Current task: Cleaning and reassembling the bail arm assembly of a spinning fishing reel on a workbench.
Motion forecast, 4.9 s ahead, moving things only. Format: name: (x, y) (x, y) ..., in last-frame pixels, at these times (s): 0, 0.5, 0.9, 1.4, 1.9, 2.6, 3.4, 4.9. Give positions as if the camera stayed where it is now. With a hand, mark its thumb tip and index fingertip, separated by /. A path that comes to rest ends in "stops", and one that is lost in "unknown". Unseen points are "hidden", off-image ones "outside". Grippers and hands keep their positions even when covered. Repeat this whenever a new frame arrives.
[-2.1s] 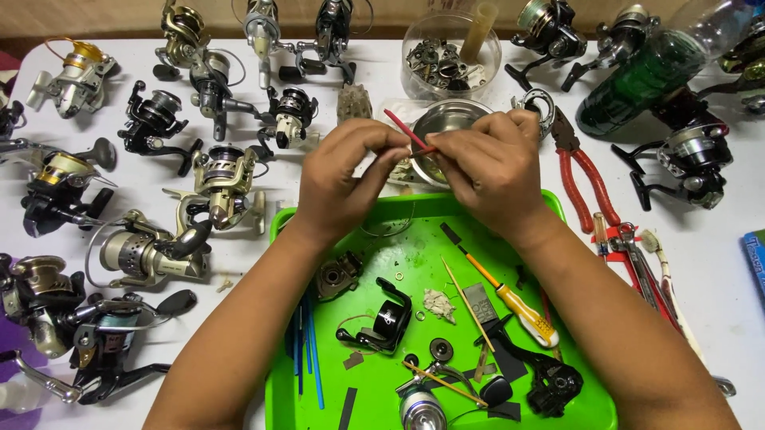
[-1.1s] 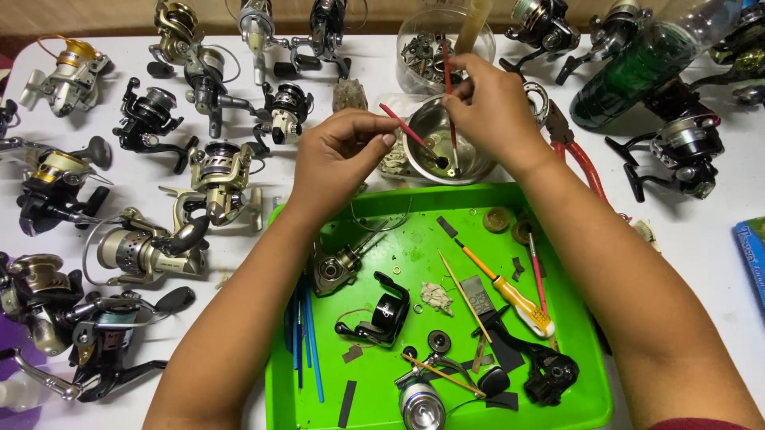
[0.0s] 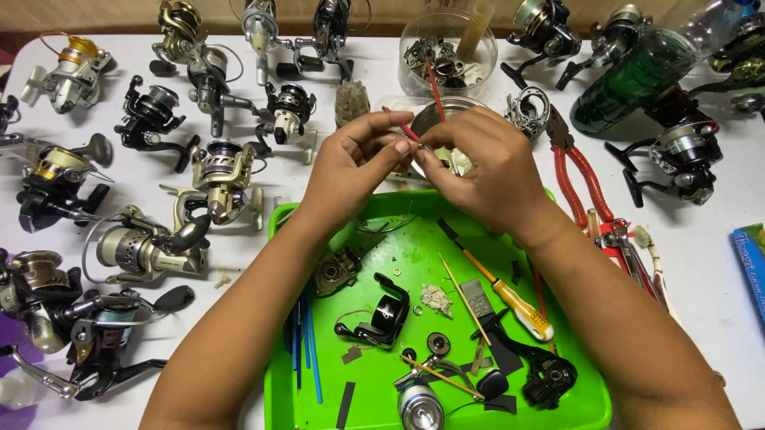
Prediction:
thin orange-red paintbrush: (439, 105) (439, 105) (439, 105) (439, 105) (439, 105) (439, 105) (449, 98) (488, 105)
tiny metal reel part: (412, 145) (419, 143) (418, 144) (418, 144) (411, 142) (409, 141) (400, 139) (397, 133)
left hand: (406, 145)/(407, 117) (409, 146)/(421, 134) (408, 148)/(420, 137) (410, 150)/(420, 137) (413, 148)/(417, 148) (406, 146)/(410, 151) (398, 142)/(395, 140) (390, 138)/(398, 124)
right hand: (419, 147)/(419, 141) (424, 142)/(424, 136) (425, 139)/(424, 134) (426, 138)/(423, 134) (417, 144)/(411, 142) (463, 115)/(452, 96) (449, 112)/(445, 98) (476, 127)/(474, 123)

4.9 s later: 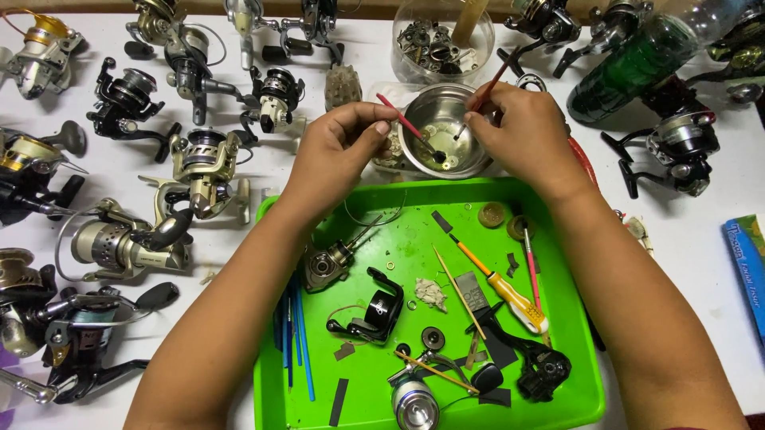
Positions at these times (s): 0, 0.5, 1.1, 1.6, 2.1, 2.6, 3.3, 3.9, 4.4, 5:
thin orange-red paintbrush: (488, 92) (543, 57) (499, 83) (532, 61) (454, 81) (431, 87) stops
tiny metal reel part: (391, 122) (393, 129) (393, 133) (390, 131) (396, 130) (393, 127) (402, 129) (412, 130) (411, 132) (416, 135)
left hand: (383, 127)/(392, 113) (390, 135)/(393, 119) (391, 138)/(389, 108) (387, 135)/(398, 126) (395, 135)/(396, 126) (392, 131)/(383, 102) (401, 133)/(396, 102) (404, 135)/(415, 119) (402, 140)/(413, 127) (411, 140)/(412, 130)
right hand: (472, 116)/(470, 111) (501, 75)/(505, 72) (445, 101)/(447, 102) (475, 83)/(476, 79) (459, 116)/(456, 58) (415, 116)/(415, 101) (403, 130)/(406, 126) (424, 121)/(419, 116) (421, 128)/(414, 120) (422, 132)/(417, 126)

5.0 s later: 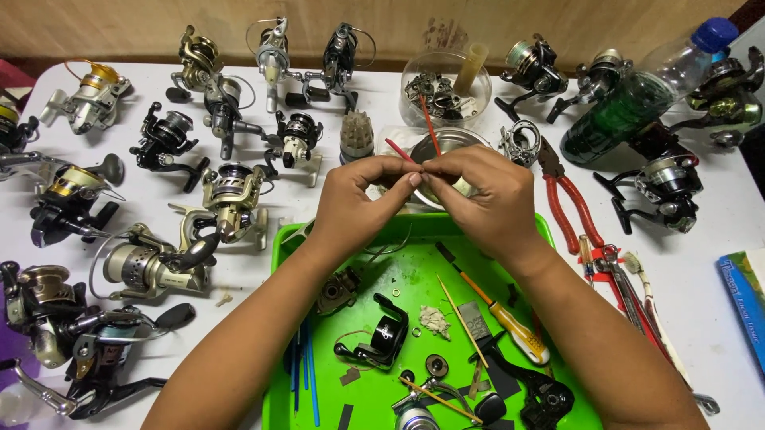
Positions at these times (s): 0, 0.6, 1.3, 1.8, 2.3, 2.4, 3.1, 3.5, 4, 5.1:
right hand: (428, 170)/(423, 166) (426, 171)/(423, 167) (424, 171)/(419, 166) (425, 170)/(419, 166) (422, 179)/(419, 182) (424, 176)/(419, 178) (429, 175)/(423, 172) (427, 175)/(424, 172) (428, 173)/(425, 170) (426, 180)/(424, 181)

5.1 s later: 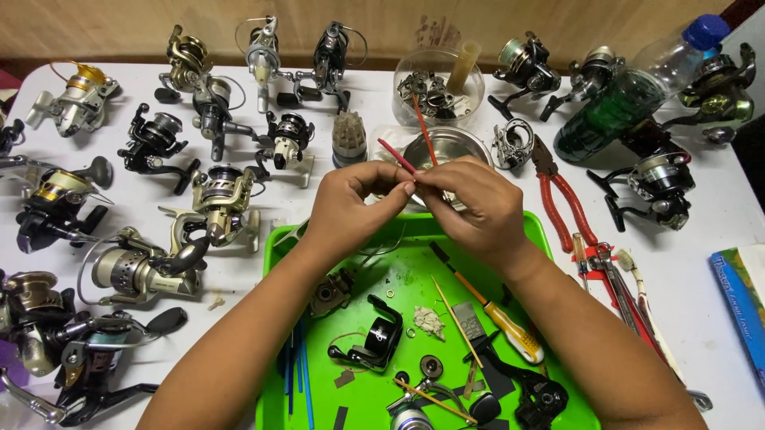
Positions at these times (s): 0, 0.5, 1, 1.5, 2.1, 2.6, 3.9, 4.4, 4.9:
tiny metal reel part: (415, 183) (418, 179) (418, 178) (421, 171) (433, 207) (450, 243) (507, 250) (508, 244) (527, 212)
white tissue: hidden hidden hidden hidden hidden hidden hidden (405, 94) (418, 159)
left hand: (410, 186)/(412, 178) (414, 183)/(419, 174) (412, 182)/(418, 176) (414, 182)/(423, 173) (427, 212)/(434, 210) (435, 257)/(448, 239) (409, 142)/(398, 115) (378, 94)/(376, 101) unknown
right hand: (418, 181)/(415, 183) (420, 177)/(417, 172) (419, 175)/(419, 169) (423, 174)/(422, 171) (434, 208)/(441, 201) (451, 235)/(460, 237) (509, 253)/(514, 252) (512, 244)/(518, 245) (526, 214)/(534, 213)

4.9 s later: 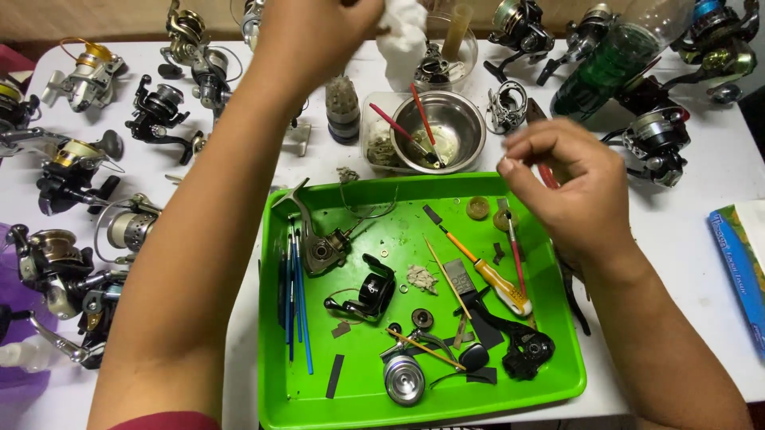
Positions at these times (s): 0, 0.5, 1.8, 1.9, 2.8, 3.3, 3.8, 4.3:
tiny metal reel part: (503, 159) (415, 159) (391, 184) (395, 181) (406, 188) (400, 194) stops
white tissue: (404, 117) (419, 208) (382, 232) (389, 230) (405, 232) (391, 234) (386, 229) (390, 234)
right hand: (503, 161)/(510, 160) (423, 171)/(424, 163) (389, 193)/(384, 178) (394, 191)/(391, 175) (410, 183)/(406, 183) (406, 191)/(403, 191) (405, 194)/(399, 184) (404, 198)/(398, 186)

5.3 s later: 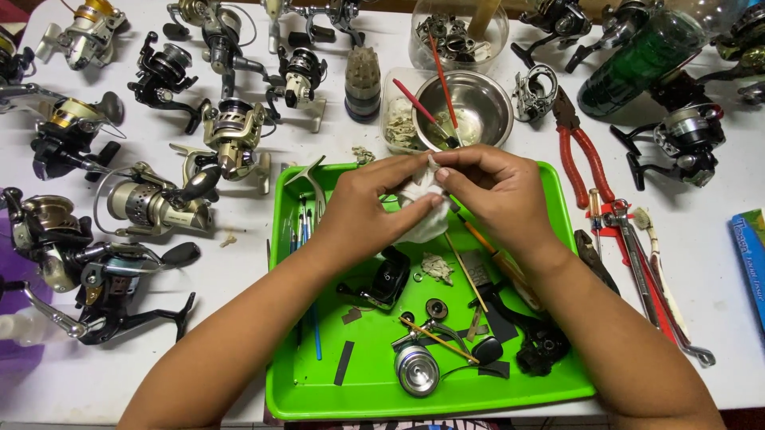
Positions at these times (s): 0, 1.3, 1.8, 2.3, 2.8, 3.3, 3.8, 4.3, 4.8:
tiny metal reel part: (435, 168) (422, 171) (423, 173) (404, 150) (449, 159) (515, 172) (510, 182) (522, 173) (568, 125)
white tissue: (424, 203) (422, 219) (425, 224) (401, 214) (424, 207) (440, 200) (471, 178) (483, 188) (478, 95)
left hand: (433, 198)/(434, 155) (412, 170)/(422, 169) (415, 176)/(425, 180) (395, 158)/(411, 151) (429, 199)/(436, 143) (449, 190)/(466, 171) (448, 179)/(507, 148) (474, 166)/(517, 155) (464, 150)/(565, 98)
right hand: (438, 174)/(436, 158) (438, 176)/(433, 170) (433, 178)/(434, 173) (419, 206)/(421, 199) (428, 188)/(431, 188) (518, 181)/(520, 178) (519, 190)/(522, 182) (528, 183)/(529, 176) (570, 134)/(577, 124)

